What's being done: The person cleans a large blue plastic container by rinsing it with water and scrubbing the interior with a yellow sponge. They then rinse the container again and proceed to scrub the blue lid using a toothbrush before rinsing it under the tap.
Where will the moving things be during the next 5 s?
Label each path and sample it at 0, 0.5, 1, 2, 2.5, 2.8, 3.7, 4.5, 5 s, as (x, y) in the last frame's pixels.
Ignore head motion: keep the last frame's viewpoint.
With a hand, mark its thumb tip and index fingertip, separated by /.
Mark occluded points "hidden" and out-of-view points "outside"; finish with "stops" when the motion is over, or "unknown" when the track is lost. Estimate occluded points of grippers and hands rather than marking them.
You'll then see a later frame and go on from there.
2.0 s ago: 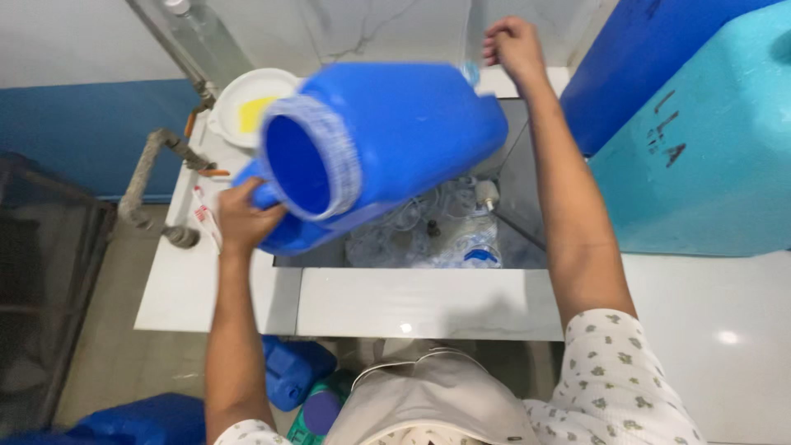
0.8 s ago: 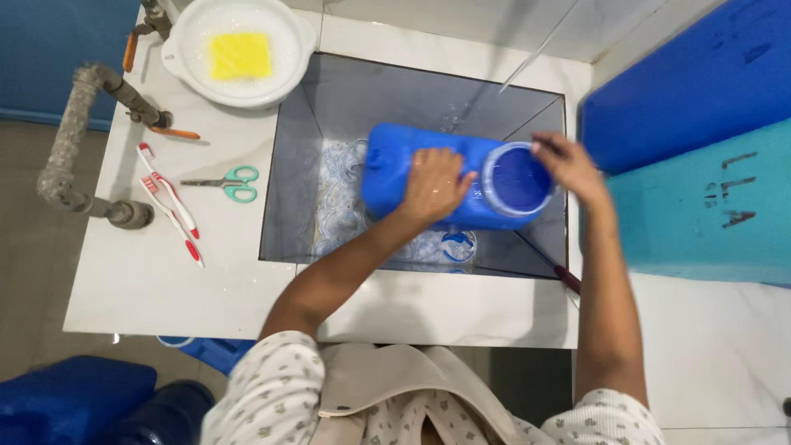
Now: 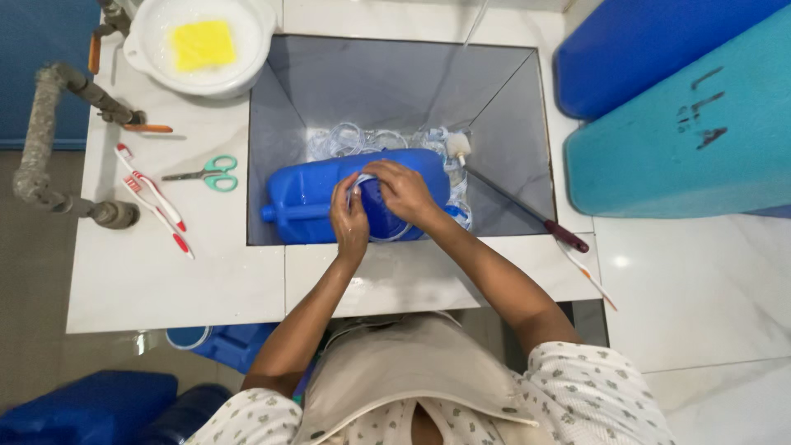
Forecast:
round blue lid: (383, 206) (375, 194) (381, 201) (196, 198) (239, 159) (321, 143) (338, 129) (350, 129) (263, 129)
scissors with mint-green handles: (209, 174) (209, 174) (209, 174) (254, 154) (273, 146) (323, 152) (350, 109) (383, 63) (526, 91)
white and blue printed plastic seal strip: (366, 179) (373, 165) (371, 171) (160, 172) (211, 137) (310, 115) (338, 115) (364, 113) (457, 138)
left hand: (359, 187)/(359, 175) (361, 179)/(359, 164) (360, 191)/(343, 176) (181, 198)/(154, 183) (229, 149)/(205, 129) (318, 132)/(317, 115) (341, 134)/(330, 110) (351, 141)/(332, 128) (242, 124)/(228, 113)
right hand: (382, 181)/(366, 169) (383, 194)/(386, 173) (359, 151)/(347, 143) (231, 164)/(224, 157) (316, 156)/(314, 156) (356, 160)/(354, 191) (352, 135)/(362, 153) (390, 81)/(398, 68) (520, 104)/(530, 106)

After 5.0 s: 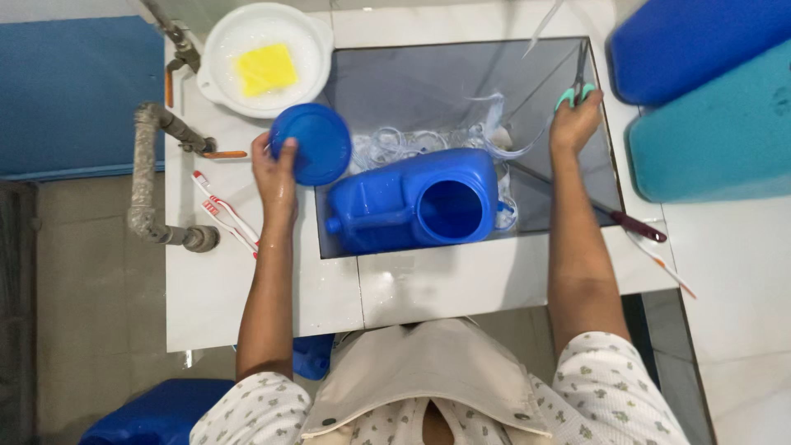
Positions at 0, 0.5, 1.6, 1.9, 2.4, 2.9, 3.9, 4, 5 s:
large blue plastic water container: (414, 201) (414, 201) (283, 168) (292, 169) (330, 166) (300, 167) (306, 176) (309, 163) (379, 201)
round blue lid: (310, 145) (267, 166) hidden hidden hidden hidden hidden hidden (209, 159)
scissors with mint-green handles: (578, 87) (532, 157) (540, 114) (530, 107) (520, 148) (526, 136) (519, 128) (516, 123) (496, 117)
left hand: (291, 142)/(278, 133) (290, 184)/(253, 171) (176, 171)/(171, 169) (177, 167)/(176, 163) (195, 152)/(188, 163) (165, 162)/(169, 158) (176, 170)/(176, 172) (179, 167)/(178, 170) (344, 207)/(331, 225)
right hand: (569, 95)/(581, 96) (527, 156)/(532, 167) (554, 130)/(551, 102) (552, 108)/(544, 98) (528, 160)/(536, 147) (539, 151)/(549, 130) (539, 146)/(543, 123) (533, 140)/(540, 124) (482, 131)/(487, 136)

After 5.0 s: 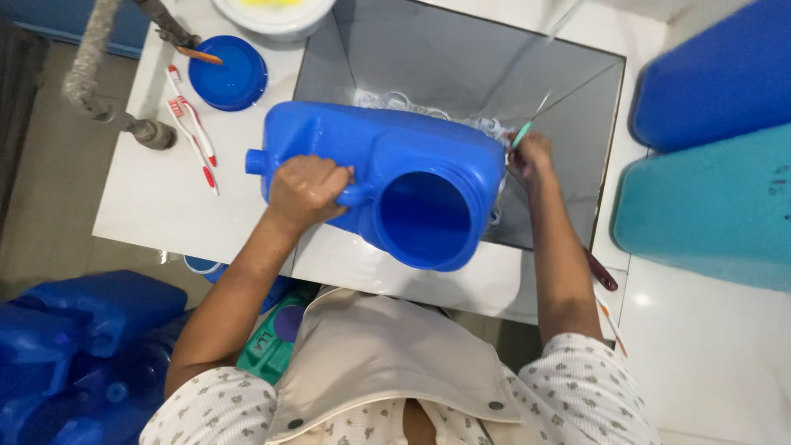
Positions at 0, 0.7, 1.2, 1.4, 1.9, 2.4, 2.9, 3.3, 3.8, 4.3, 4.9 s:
large blue plastic water container: (386, 176) (384, 156) (432, 132) (461, 117) (452, 123) (384, 120) (389, 120) (395, 83) (389, 108) (394, 108) (442, 116)
scissors with mint-green handles: (526, 126) (550, 48) (544, 13) stops
yellow sponge with green scouring side: (278, 2) (278, 2) (278, 2) (278, 2) (278, 2) outside (393, 61) (422, 84) (453, 109) (462, 144) (459, 68)
left hand: (351, 172)/(332, 186) (369, 148)/(362, 158) (428, 123)/(425, 110) (476, 102)/(468, 88) (474, 112)/(456, 95) (353, 110)/(342, 118) (358, 102)/(347, 109) (348, 70)/(338, 82) (340, 91)/(329, 112) (336, 75)/(326, 99) (412, 77)/(408, 63)
right hand: (508, 136)/(512, 143) (553, 57)/(555, 68) (569, 33)/(561, 30) (557, 38)/(545, 46) (532, 1)/(518, 11) (274, 5)/outside (390, 79)/(397, 53) (364, 127)/(358, 111) (443, 108)/(452, 98) (451, 130)/(477, 127) (462, 87)/(449, 84)

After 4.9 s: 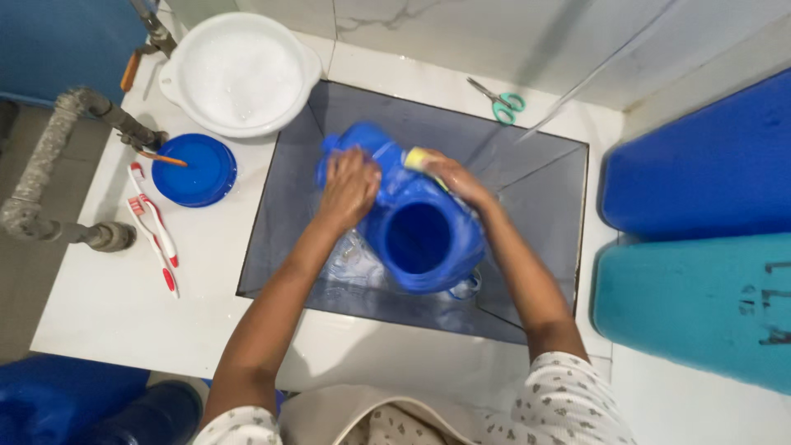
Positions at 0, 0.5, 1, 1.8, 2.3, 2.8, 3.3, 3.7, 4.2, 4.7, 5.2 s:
large blue plastic water container: (405, 210) (395, 215) (388, 213) (406, 219) (436, 241) (435, 238) (445, 248) (433, 239) (434, 230) stops
yellow sponge with green scouring side: (421, 162) (423, 141) (423, 122) (419, 216) (507, 172) (499, 202) (496, 180) (493, 152) (515, 134) (512, 150) (504, 146)
left hand: (375, 176)/(371, 162) (387, 182)/(370, 166) (390, 203)/(377, 181) (411, 172)/(393, 140) (458, 221)/(423, 203) (447, 220)/(441, 206) (462, 229)/(460, 221) (431, 208)/(430, 199) (439, 209)/(436, 201) (443, 210)/(441, 199) (437, 208)/(434, 193)
right hand: (424, 181)/(412, 175) (412, 126)/(422, 124) (433, 124)/(429, 134) (420, 233)/(422, 204) (530, 172)/(519, 170) (500, 208)/(514, 196) (515, 131)/(504, 133) (495, 172)/(484, 143) (525, 121)/(517, 126) (507, 147)/(504, 137) (493, 114)/(503, 139)

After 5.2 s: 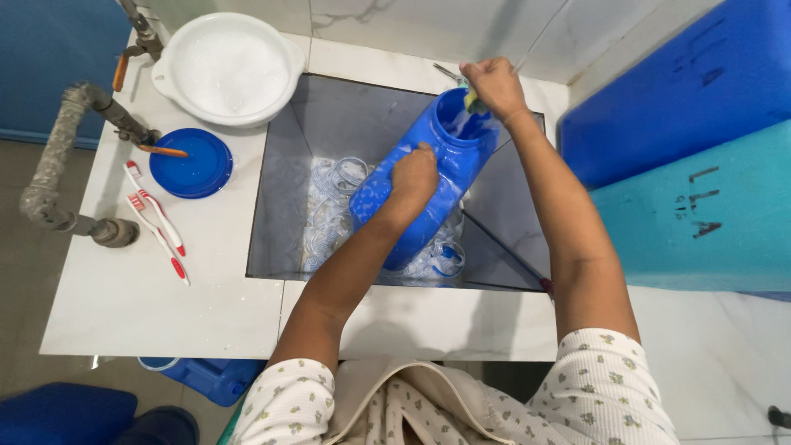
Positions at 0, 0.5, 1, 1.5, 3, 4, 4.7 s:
large blue plastic water container: (423, 182) (416, 178) (417, 172) (415, 178) (445, 180) (428, 190) (436, 175)
yellow sponge with green scouring side: (475, 100) (362, 84) (244, 66) stops
left hand: (424, 164)/(419, 151) (419, 165)/(416, 155) (421, 157)/(420, 150) (418, 165)/(402, 154) (500, 161)/(503, 136) (444, 168)/(422, 156) (446, 128)/(430, 137)
right hand: (465, 65)/(475, 88) (450, 73)/(456, 84) (380, 48)/(376, 52) (498, 99)/(489, 103) (501, 92)/(487, 87) (499, 90)/(488, 98) (457, 151)/(472, 104)

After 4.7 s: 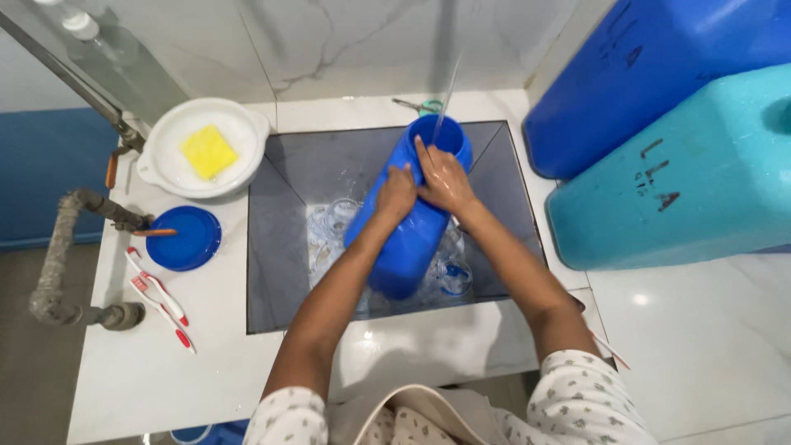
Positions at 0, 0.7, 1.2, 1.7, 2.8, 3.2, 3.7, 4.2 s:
large blue plastic water container: (408, 210) (387, 167) (369, 166) (370, 174) (346, 160) (347, 154) (378, 186) (393, 145)
left hand: (407, 165)/(397, 176) (291, 237)/(310, 240) (239, 252)/(260, 248) (237, 268)/(254, 260) (199, 259)/(222, 247) (203, 252)/(223, 241) (244, 190)/(220, 157) (510, 125)/(489, 70)
right hand: (420, 185)/(421, 141) (432, 70)/(453, 36) (428, 62)/(443, 58) (424, 62)/(445, 61) (429, 62)/(446, 66) (429, 56)/(444, 56) (442, 158)/(439, 159) (411, 186)/(410, 184)

